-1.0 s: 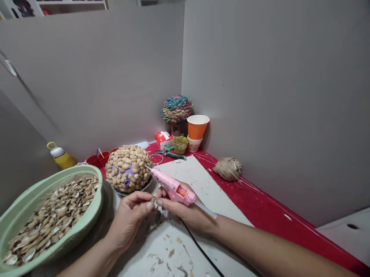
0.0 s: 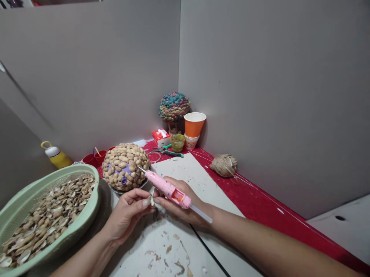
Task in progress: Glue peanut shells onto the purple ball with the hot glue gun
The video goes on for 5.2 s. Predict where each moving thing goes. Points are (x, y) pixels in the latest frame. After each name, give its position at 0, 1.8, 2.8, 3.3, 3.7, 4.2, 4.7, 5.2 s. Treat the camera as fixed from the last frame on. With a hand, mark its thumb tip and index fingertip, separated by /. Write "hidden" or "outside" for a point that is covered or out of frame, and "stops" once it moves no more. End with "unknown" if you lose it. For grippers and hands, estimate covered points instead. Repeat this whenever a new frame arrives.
pink hot glue gun: (168, 189) hidden (179, 206) (179, 209) (180, 210) (179, 208) stops
peanut shell: (152, 201) (148, 198) (148, 194) stops
left hand: (151, 202)/(150, 198) (148, 197)/(148, 194) (146, 194)/(144, 190) (147, 194)/(144, 190) (146, 194)/(144, 191) (148, 195)/(144, 189) (147, 194)/(142, 192) (146, 195)/(141, 192)

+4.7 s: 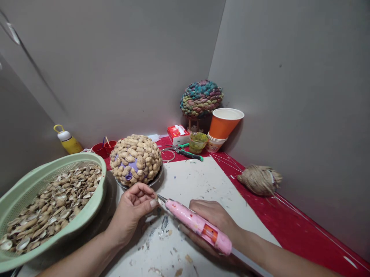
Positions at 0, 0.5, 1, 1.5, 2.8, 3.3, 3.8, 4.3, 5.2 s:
peanut shell: (157, 199) (156, 199) (156, 198) (156, 197) (154, 192) (154, 193) (156, 197) (156, 197) (155, 194)

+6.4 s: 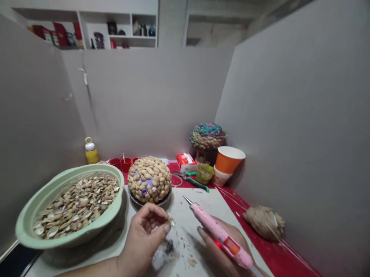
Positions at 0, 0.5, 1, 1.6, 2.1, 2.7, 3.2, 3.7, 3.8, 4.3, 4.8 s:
pink hot glue gun: (219, 233) (186, 167) (179, 168) (172, 169) (172, 171) (165, 170) (148, 175) (150, 175) stops
peanut shell: (172, 222) (120, 185) (139, 180) (141, 179) (140, 178) (139, 176) (139, 178) (133, 177) hidden hidden hidden
left hand: (170, 224)/(163, 220) (124, 188)/(119, 188) (141, 184)/(138, 181) (143, 181)/(141, 181) (141, 181)/(141, 180) (140, 181)/(140, 180) (139, 184)/(141, 183) (133, 181)/(135, 182) (136, 184)/(139, 185) (140, 185)/(142, 185) (141, 185)/(142, 183)
right hand: (199, 232)/(208, 243) (172, 171)/(172, 171) unknown

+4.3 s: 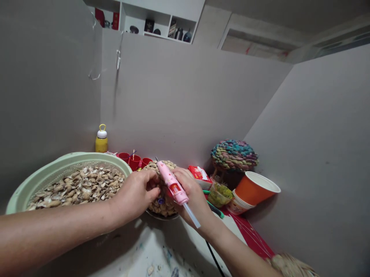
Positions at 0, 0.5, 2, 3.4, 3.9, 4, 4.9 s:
pink hot glue gun: (172, 183) (172, 183) (173, 184) (190, 173) (176, 181) stops
peanut shell: hidden hidden (153, 177) (161, 185) hidden hidden hidden
purple ball covered in peanut shells: (161, 189) (163, 187) (160, 188) (169, 187) (165, 187) stops
left hand: (157, 189)/(160, 191) (157, 190)/(160, 188) (154, 181)/(155, 179) (160, 187)/(160, 165) stops
right hand: (164, 187)/(163, 181) (165, 186)/(166, 185) (166, 188)/(164, 183) (178, 178)/(177, 171) (168, 186)/(168, 180) stops

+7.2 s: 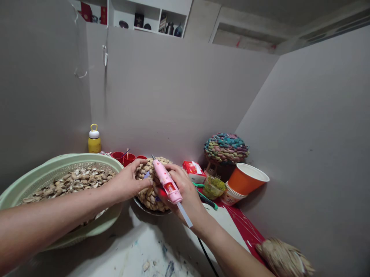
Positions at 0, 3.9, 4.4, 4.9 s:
pink hot glue gun: (167, 182) hidden (227, 258) (229, 269)
peanut shell: hidden (98, 178) (189, 276) (199, 257)
purple ball covered in peanut shells: (154, 185) (163, 181) stops
left hand: (152, 182)/(152, 164) (102, 179)/(100, 179) (199, 274)/(185, 261) (209, 259)/(197, 251)

